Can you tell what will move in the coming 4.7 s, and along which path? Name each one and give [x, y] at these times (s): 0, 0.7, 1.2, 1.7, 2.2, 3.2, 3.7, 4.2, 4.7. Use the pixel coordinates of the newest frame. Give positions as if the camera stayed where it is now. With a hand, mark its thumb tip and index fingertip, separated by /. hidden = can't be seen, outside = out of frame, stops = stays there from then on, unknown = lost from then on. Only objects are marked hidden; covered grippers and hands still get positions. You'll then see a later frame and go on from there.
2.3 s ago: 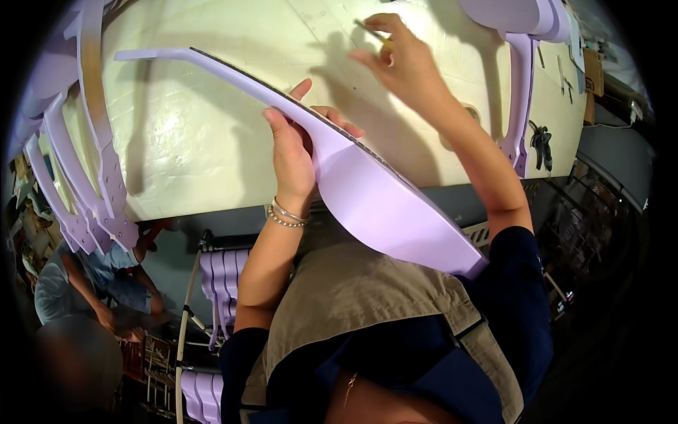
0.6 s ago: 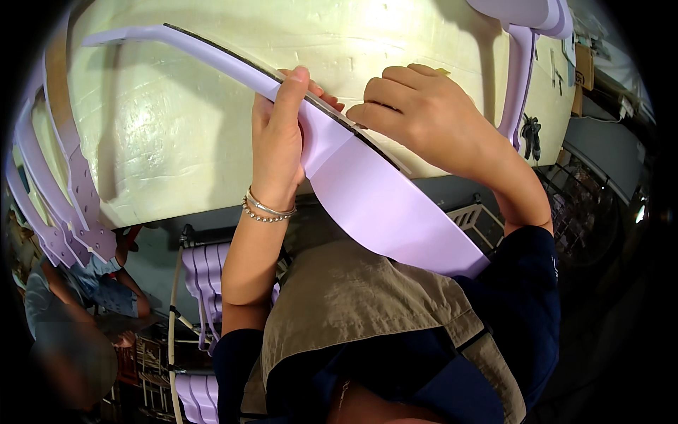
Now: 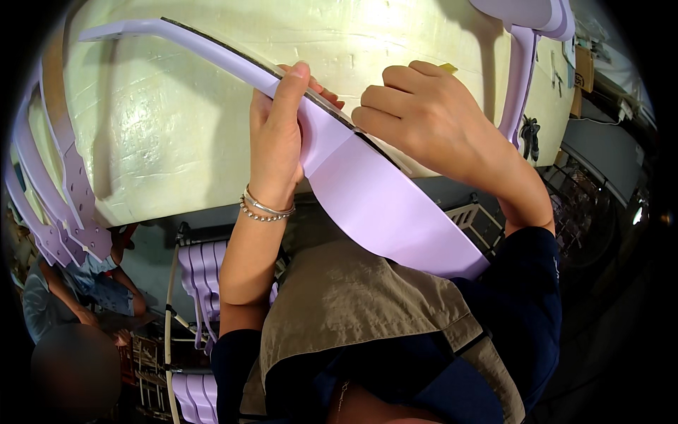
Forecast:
lavender ukulele: [347, 172] [347, 172] [347, 173] [348, 175] [343, 185] stops
yellow-handled scraper blade: [411, 92] [410, 92] [403, 95] [404, 109] [405, 122] [431, 108] [433, 107] [435, 108] [441, 113]
clear plastic strip: [297, 81] [296, 81] [295, 80] [294, 81] [283, 91] stops
left hand: [301, 64]/[309, 86] [300, 64]/[310, 87] [301, 65]/[311, 88] [292, 63]/[301, 82] [275, 65]/[294, 79] [285, 70]/[293, 79] [278, 66]/[296, 89] [278, 67]/[292, 86] [275, 67]/[290, 86]
right hand: [388, 128]/[376, 117] [387, 122]/[378, 116] [389, 123]/[377, 117] [397, 124]/[383, 114] [374, 153]/[360, 122] [393, 154]/[390, 142] [393, 154]/[397, 145] [399, 158]/[404, 151] [406, 164]/[411, 158]

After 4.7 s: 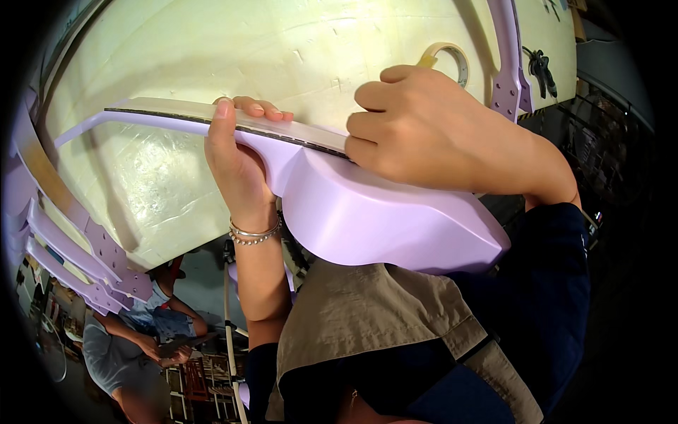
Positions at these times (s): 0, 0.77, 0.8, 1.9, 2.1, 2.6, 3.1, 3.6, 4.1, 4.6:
lavender ukulele: [323, 191] [323, 190] [323, 190] [327, 185] [331, 183] [341, 167] [331, 172] [321, 177] stops
yellow-handled scraper blade: [411, 78] [405, 73] [402, 71] [405, 120] [403, 94] [320, 17] [146, 15] [134, 45] [136, 45] [153, 45]
clear plastic strip: [244, 118] [243, 116] [243, 116] [257, 114] [258, 96] [215, 59] [188, 81] stops
left hand: [217, 101]/[242, 110] [218, 100]/[246, 108] [218, 100]/[246, 108] [226, 97]/[257, 106] [239, 99]/[248, 83] [322, 130]/[249, 87] [312, 130]/[251, 90] [270, 133]/[257, 90] [268, 133]/[259, 89] [263, 132]/[262, 89]
right hand: [388, 148]/[390, 141] [379, 140]/[382, 134] [379, 139]/[382, 132] [373, 151]/[361, 118] [378, 129]/[366, 106] [296, 2]/[276, 0] [131, 58]/[133, 67] [116, 95]/[117, 90] [127, 94]/[118, 93] [141, 93]/[132, 92]

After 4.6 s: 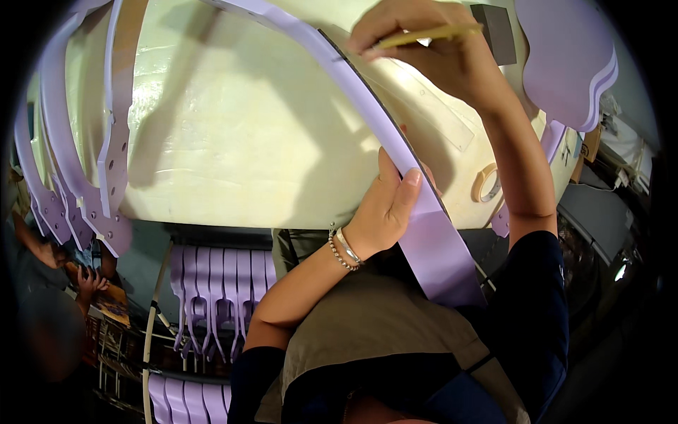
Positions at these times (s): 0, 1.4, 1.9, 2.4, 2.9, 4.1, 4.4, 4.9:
yellow-handled scraper blade: [411, 38] [479, 190] [488, 211] [507, 134] [458, 67] stops
dark sanding block with blue core: [496, 33] [496, 33] [496, 33] [496, 33] [493, 72] [447, 172] [410, 118] [368, 55]
left hand: [415, 172]/[400, 130] [386, 150]/[398, 126] [389, 150]/[397, 123] [403, 160]/[391, 121] [418, 176]/[382, 122] [377, 146]/[391, 125] [386, 152]/[412, 150] [393, 152]/[404, 131]
right hand: [370, 58]/[360, 46] [453, 187]/[448, 176] [461, 207]/[456, 197] [472, 142]/[471, 137] [475, 46]/[496, 17] [448, 157]/[442, 126] [404, 83]/[399, 59] [368, 28]/[366, 20]

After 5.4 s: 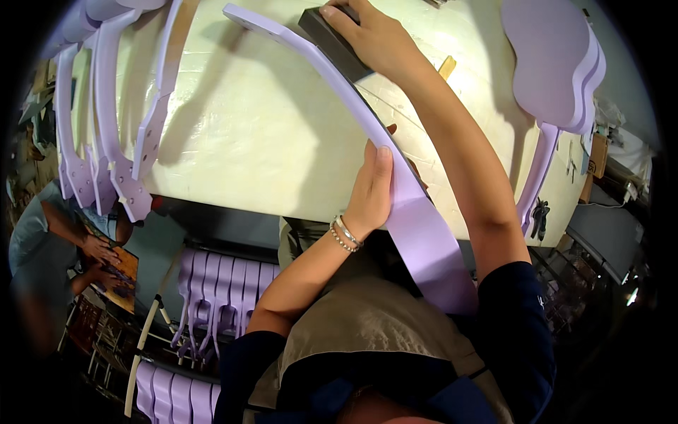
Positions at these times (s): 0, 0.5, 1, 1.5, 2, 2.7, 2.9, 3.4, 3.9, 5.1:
lavender ukulele: [413, 217] [520, 228] [390, 111] [334, 109] [328, 119] [332, 129] [335, 128] [334, 134] [331, 136] [340, 135]
yellow-handled scraper blade: [445, 70] [445, 70] [445, 70] [445, 70] [443, 80] [452, 134] [446, 178] [453, 138] [415, 137] [412, 139]
clear plastic strip: [386, 94] [386, 94] [386, 94] [386, 94] [386, 94] [395, 107] [399, 152] [395, 151] [395, 148] [400, 145]
dark sanding block with blue core: [338, 42] [471, 81] [471, 81] [471, 81] [471, 81] [471, 81] [471, 81] [471, 81] hidden hidden
left hand: [386, 150]/[391, 131] [606, 218]/[615, 150] [447, 191]/[456, 189] [417, 198]/[405, 173] [411, 188]/[399, 157] [396, 155]/[389, 129] [404, 151]/[391, 128] [404, 150]/[399, 146] [406, 148]/[400, 151] [409, 147]/[413, 155]
right hand: [342, 14]/[350, 14] [619, 296]/[635, 284] [450, 241]/[459, 221] [415, 220]/[426, 195] [453, 98]/[438, 88] [421, 139]/[424, 126] [416, 183]/[411, 165] [441, 144]/[429, 129] [413, 143]/[415, 133] [417, 153]/[418, 139]

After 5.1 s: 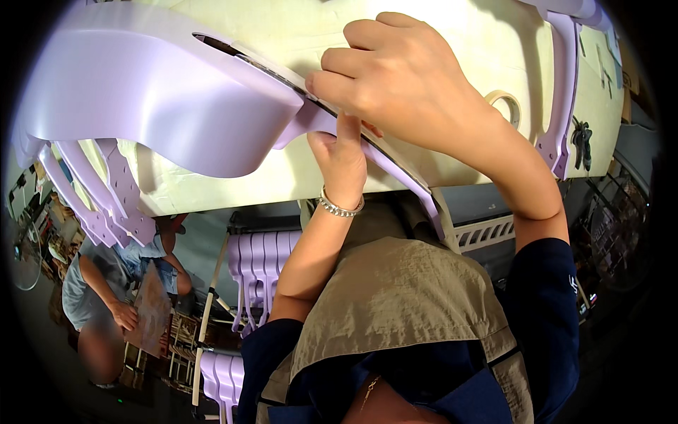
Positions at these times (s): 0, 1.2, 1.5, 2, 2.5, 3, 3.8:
lavender ukulele: [252, 119] [243, 120] [242, 114] [248, 113] [258, 101] [280, 87] [286, 84]
yellow-handled scraper blade: [316, 95] [410, 69] [414, 114] [425, 124] [483, 96] [401, 106] [376, 91]
clear plastic strip: [323, 102] [331, 111] [339, 111] [389, 118] [387, 95] stops
left hand: [347, 97]/[363, 103] [296, 113]/[341, 92] [297, 108]/[338, 89] [323, 100]/[319, 76] [382, 143]/[373, 112] [428, 185]/[401, 142] [432, 188]/[401, 143]
right hand: [357, 101]/[343, 85] [400, 44]/[371, 25] [398, 107]/[379, 74] [404, 131]/[401, 81] [471, 76]/[439, 43] [376, 100]/[365, 98] [352, 91]/[341, 89]

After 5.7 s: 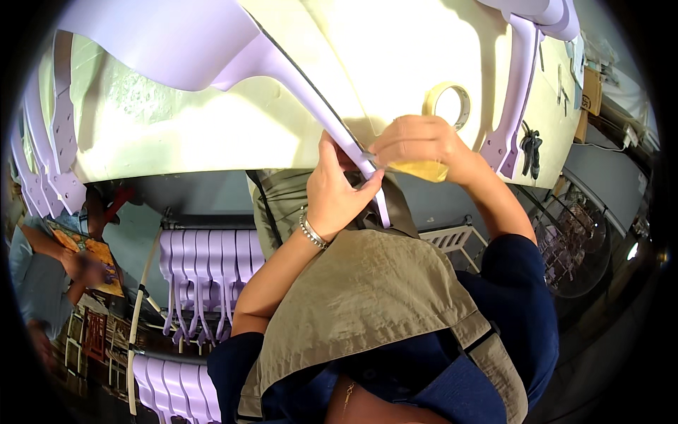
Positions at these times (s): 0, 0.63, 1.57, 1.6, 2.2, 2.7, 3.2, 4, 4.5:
lavender ukulele: [212, 51] [200, 46] [206, 54] [201, 55] [216, 38] [202, 40] stops
yellow-handled scraper blade: [408, 166] [413, 169] [407, 46] stops
dark sanding block with blue core: hidden hidden outside outside [415, 140] [400, 159] [393, 149] [327, 54] [364, 101]
left hand: [379, 173]/[333, 124] [376, 173]/[337, 128] [355, 145]/[336, 118] [351, 142]/[337, 123] outside outside outside outside outside
right hand: [396, 163]/[382, 149] [397, 175]/[391, 164] outside outside [397, 151]/[403, 99] [383, 171]/[392, 133] [375, 163]/[383, 125] [293, 53]/[308, 16] [341, 109]/[345, 71]

